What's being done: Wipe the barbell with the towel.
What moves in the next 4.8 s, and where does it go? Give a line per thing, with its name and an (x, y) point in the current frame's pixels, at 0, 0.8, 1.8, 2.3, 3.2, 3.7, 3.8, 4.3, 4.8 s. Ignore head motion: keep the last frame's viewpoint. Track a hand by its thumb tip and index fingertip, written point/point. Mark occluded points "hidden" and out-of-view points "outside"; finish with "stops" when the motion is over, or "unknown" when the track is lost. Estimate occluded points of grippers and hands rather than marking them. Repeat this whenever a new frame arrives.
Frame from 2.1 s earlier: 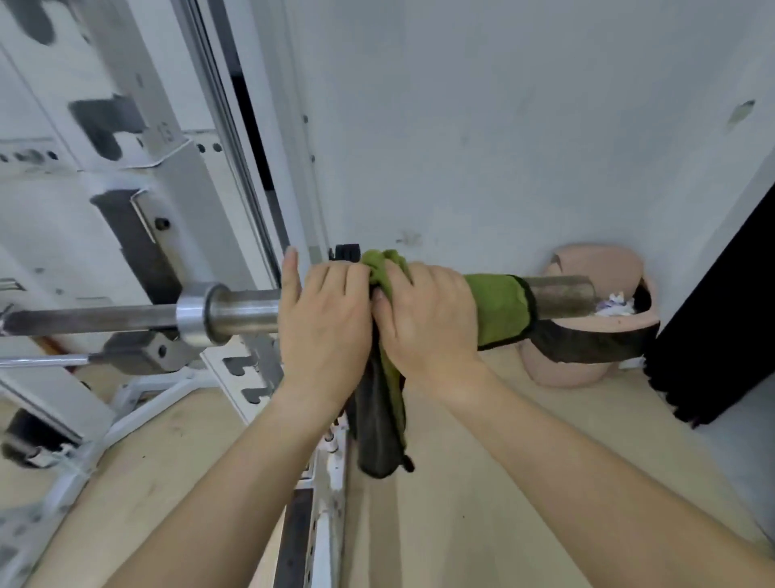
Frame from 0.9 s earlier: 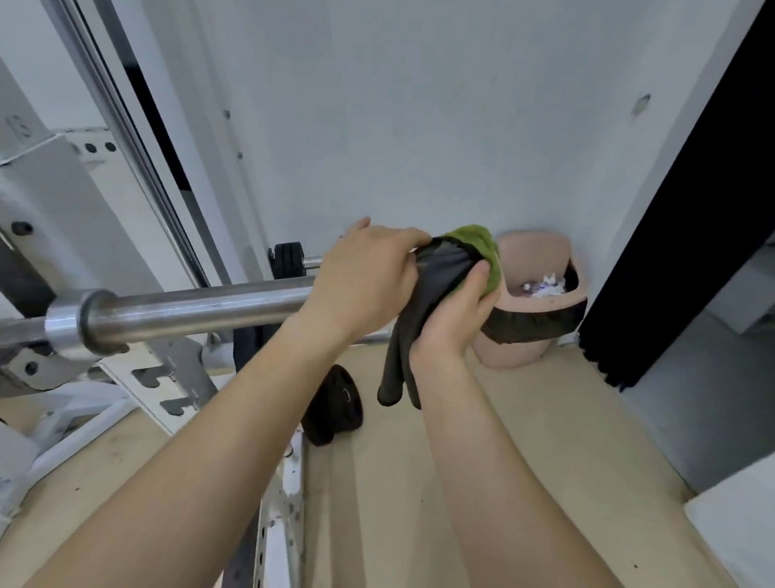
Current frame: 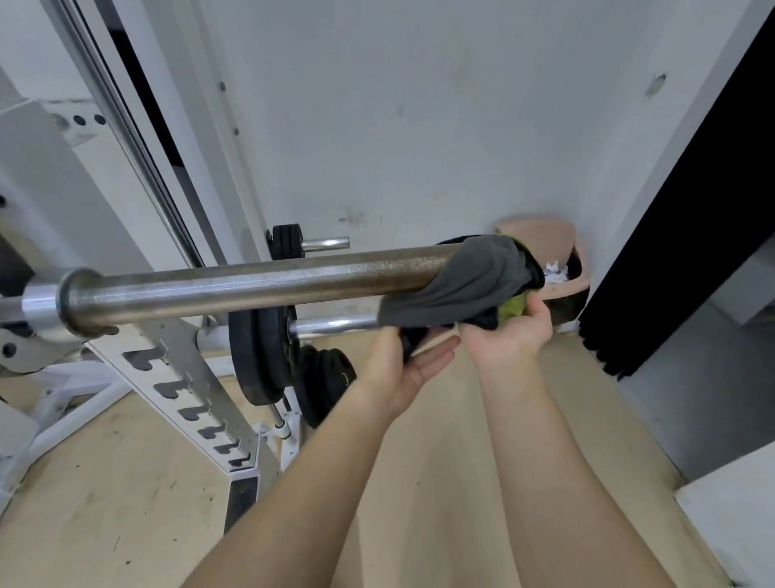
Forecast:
green and grey towel: (475, 281) (437, 301) (416, 300) (198, 323) (222, 320) (230, 347) (247, 366) (104, 244) (314, 230)
left hand: (417, 310)/(438, 310) (371, 282)/(390, 262) (368, 273)/(385, 252) (187, 321)/(217, 355) (168, 320)/(196, 299) (147, 339)/(197, 308) (169, 345)/(223, 323) (38, 307)/outside (300, 277)/(287, 238)
right hand: (516, 291)/(497, 269) (491, 264)/(458, 247) (473, 275)/(449, 251) (265, 295)/(242, 277) (281, 306)/(257, 281) (301, 315)/(257, 305) (304, 322)/(260, 319) (75, 296)/(99, 277) (304, 271)/(313, 263)

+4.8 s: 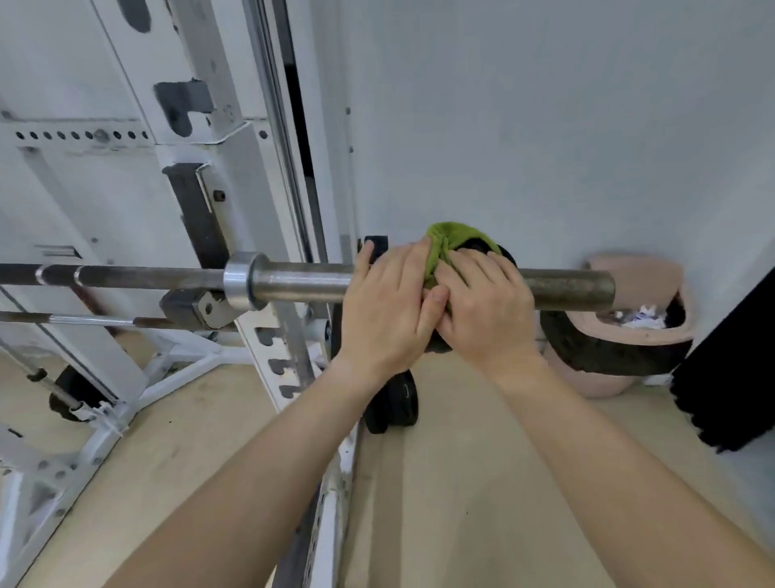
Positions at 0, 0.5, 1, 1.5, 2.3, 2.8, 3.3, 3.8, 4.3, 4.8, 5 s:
green and grey towel: (451, 242) (482, 246) (323, 277) (274, 265) (367, 261) (229, 324) outside hidden hidden hidden hidden
left hand: (439, 281)/(424, 247) (437, 267)/(425, 270) (266, 291)/(239, 255) (251, 320)/(234, 274) (309, 372)/(269, 315) (301, 394)/(253, 344) outside unknown
right hand: (437, 277)/(442, 271) (449, 276)/(457, 266) (337, 281)/(355, 267) (254, 263)/(282, 255) (363, 261)/(376, 274) (212, 259)/(217, 280) outside unknown

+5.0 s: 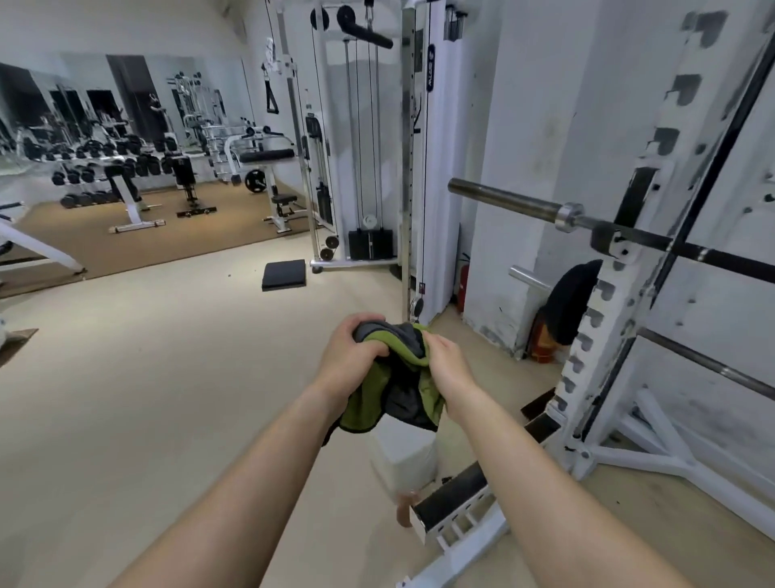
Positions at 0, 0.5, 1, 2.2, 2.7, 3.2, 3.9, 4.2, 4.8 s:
green and grey towel: (394, 376) (367, 271) (431, 223) (481, 181) (516, 183) (483, 178) (467, 180) (495, 186) (466, 178)
left hand: (383, 350)/(387, 319) (366, 243)/(372, 238) (424, 200)/(433, 197) (461, 176)/(471, 176) (465, 177)/(475, 181) (472, 185)/(479, 190) (471, 165)/(481, 172) (474, 178)/(486, 186) (464, 167)/(478, 173)
right hand: (421, 333)/(401, 344) (392, 239)/(380, 255) (452, 215)/(444, 216) (479, 179)/(484, 182) (512, 179)/(518, 183) (480, 173)/(486, 177) (454, 173)/(460, 176) (497, 175)/(504, 178) (454, 178)/(465, 177)

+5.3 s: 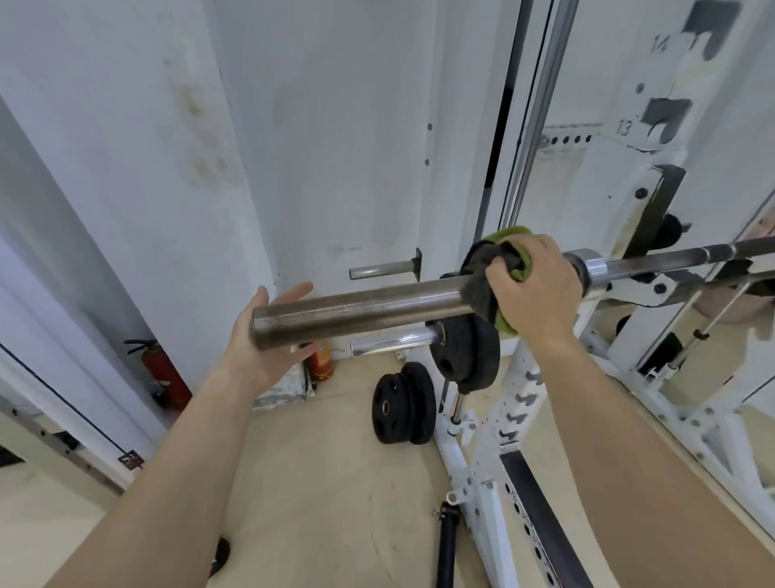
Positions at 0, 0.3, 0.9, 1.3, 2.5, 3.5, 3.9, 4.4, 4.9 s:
green and grey towel: (499, 269) (469, 266) (447, 280) (423, 264) (296, 285) (394, 284) (518, 270) (569, 279) (556, 279)
left hand: (260, 288)/(306, 289) (238, 291)/(282, 276) (276, 285)/(306, 289) (239, 278)/(260, 258) (244, 239)/(303, 268) (292, 268)/(323, 288) (405, 405)/(422, 414) (538, 327)/(510, 269) (523, 272)/(496, 281)
right hand: (496, 254)/(501, 242) (457, 261)/(459, 254) (444, 272)/(445, 255) (407, 256)/(409, 250) (276, 289)/(290, 275) (394, 277)/(398, 250) (522, 282)/(534, 262) (574, 265)/(590, 236) (578, 260)/(580, 248)

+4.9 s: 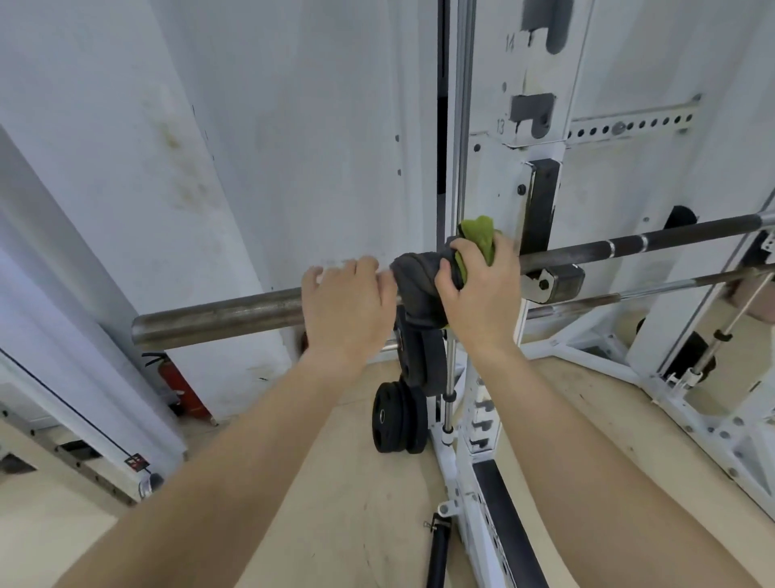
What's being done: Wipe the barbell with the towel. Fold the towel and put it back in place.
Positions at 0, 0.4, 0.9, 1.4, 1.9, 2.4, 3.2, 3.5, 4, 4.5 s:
green and grey towel: (434, 279) (437, 277) (438, 268) (411, 273) (366, 271) (366, 271) outside outside outside outside
left hand: (380, 273)/(372, 284) (388, 238)/(367, 268) (387, 250)/(369, 252) (264, 250)/(274, 236) (217, 317)/(224, 298) (137, 340)/(155, 322) (249, 536)/(259, 510) outside outside outside
right hand: (449, 260)/(456, 247) (451, 259)/(456, 245) (450, 253)/(455, 241) (346, 270)/(347, 261) (342, 270)/(352, 249) (352, 276)/(360, 257) (315, 537)/(288, 501) outside/(436, 562) outside outside

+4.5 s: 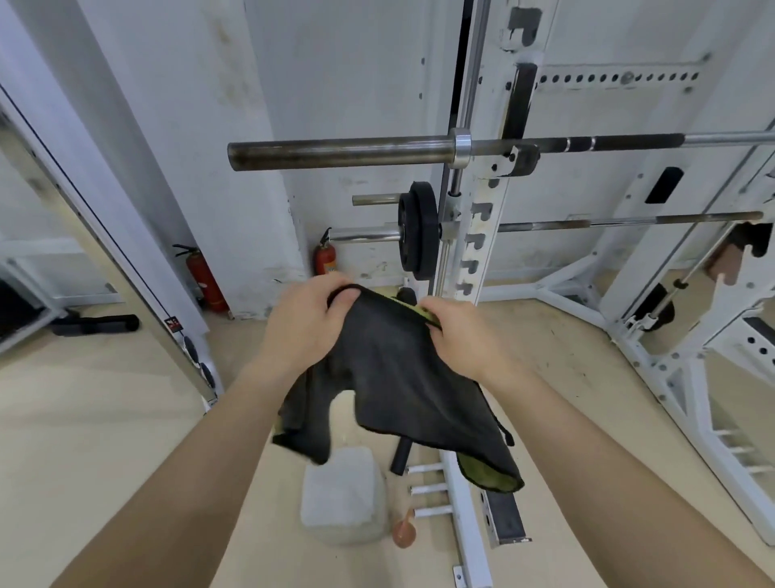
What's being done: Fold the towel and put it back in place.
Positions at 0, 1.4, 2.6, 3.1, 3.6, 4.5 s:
green and grey towel: (394, 376) (373, 434) (366, 436) (383, 437) (390, 404) (346, 424)
left hand: (350, 286)/(358, 289) (363, 405)/(384, 380) (362, 404)/(372, 389) (373, 377)/(370, 391) (314, 427)/(305, 421) (331, 427)/(307, 365)
right hand: (428, 323)/(414, 320) (360, 350)/(354, 377) (379, 391)/(380, 385) (373, 391)/(369, 377) (438, 325)/(439, 322) (354, 389)/(361, 376)

